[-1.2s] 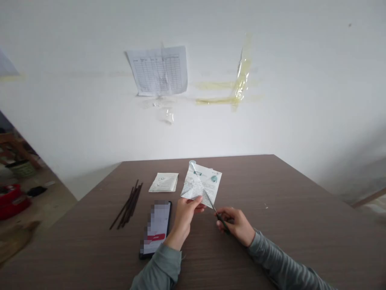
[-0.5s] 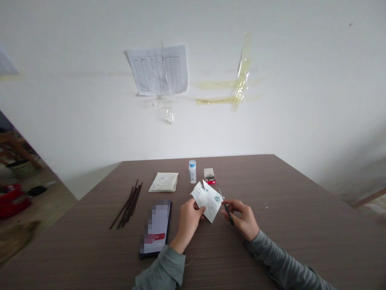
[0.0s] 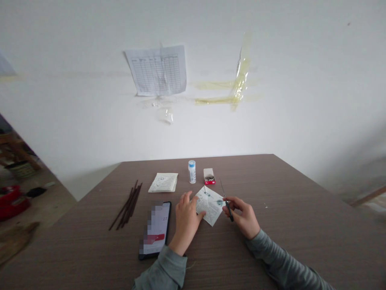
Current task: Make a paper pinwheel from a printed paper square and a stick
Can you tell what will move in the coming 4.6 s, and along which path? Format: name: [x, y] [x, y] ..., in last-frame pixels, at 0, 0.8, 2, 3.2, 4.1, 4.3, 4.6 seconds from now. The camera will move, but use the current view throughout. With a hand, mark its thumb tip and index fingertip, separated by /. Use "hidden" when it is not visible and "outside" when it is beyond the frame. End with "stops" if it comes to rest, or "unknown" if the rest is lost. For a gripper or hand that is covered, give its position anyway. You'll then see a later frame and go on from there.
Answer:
black-handled scissors: [227, 203] [221, 199] [213, 204] [190, 196] [185, 184] [190, 180] [190, 180]
left hand: [198, 212]/[200, 199] [206, 215]/[211, 211] [208, 218]/[211, 213] [180, 204]/[186, 207] [176, 192]/[181, 193] [190, 196]/[195, 193] [202, 216]/[208, 205]
right hand: [221, 204]/[221, 201] [225, 205]/[221, 203] [224, 210]/[218, 213] [226, 211]/[217, 205] [224, 214]/[215, 206] [223, 215]/[215, 208] [222, 215]/[215, 209]

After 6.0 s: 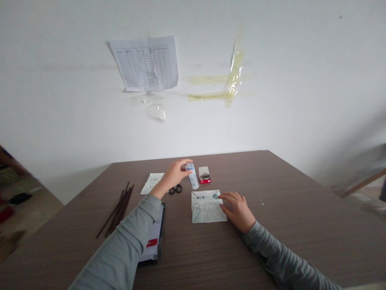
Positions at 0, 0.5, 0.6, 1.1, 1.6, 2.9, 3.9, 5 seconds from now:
glue bottle with blue tip: [192, 176] [210, 196] [209, 197] [209, 199] [210, 197] [211, 193] [215, 191] [217, 189]
clear plastic glue cap: [189, 166] [199, 187] [198, 189] [195, 193] [197, 190] [199, 182] [183, 175] [183, 179]
left hand: [191, 171]/[193, 164] [205, 194]/[203, 184] [203, 196]/[202, 185] [198, 197]/[200, 191] [199, 193]/[202, 189] [201, 177]/[199, 186] [184, 175]/[185, 176] [184, 184]/[187, 179]

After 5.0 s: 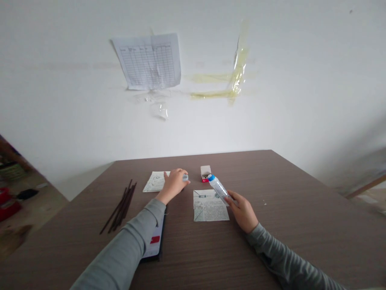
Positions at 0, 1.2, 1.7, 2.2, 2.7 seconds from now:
glue bottle with blue tip: [220, 188] [227, 189] [230, 192] [219, 186] [212, 190]
left hand: [186, 182]/[189, 178] [201, 213]/[205, 206] [201, 216]/[204, 208] stops
right hand: [224, 197]/[221, 195] [228, 200]/[222, 183] [224, 196]/[225, 182] [212, 185]/[220, 198] [203, 199]/[217, 200]

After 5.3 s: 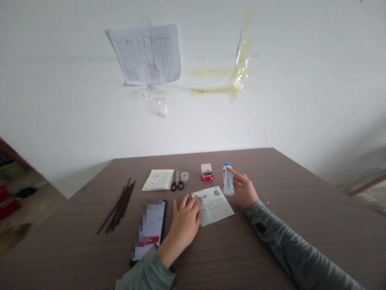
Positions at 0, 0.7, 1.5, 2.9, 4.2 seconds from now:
printed paper square with diagonal cuts: [212, 205] [210, 206] [203, 206] [203, 206] [206, 203]
glue bottle with blue tip: hidden [227, 180] [215, 172] [193, 170] [194, 170]
left hand: [196, 211]/[203, 202] [193, 211]/[200, 203] [185, 212]/[192, 203] [184, 212]/[191, 203] [195, 216]/[199, 209]

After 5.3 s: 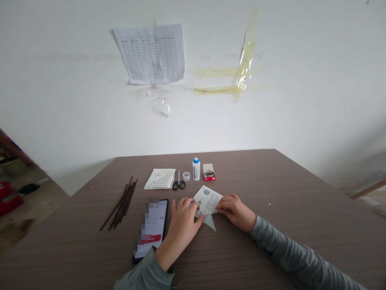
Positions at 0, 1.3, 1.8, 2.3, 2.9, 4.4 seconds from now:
left hand: [198, 215]/[200, 212] [199, 217]/[209, 205] [199, 217]/[210, 206] [199, 216]/[210, 206] [202, 216]/[209, 204] [203, 216]/[209, 202]

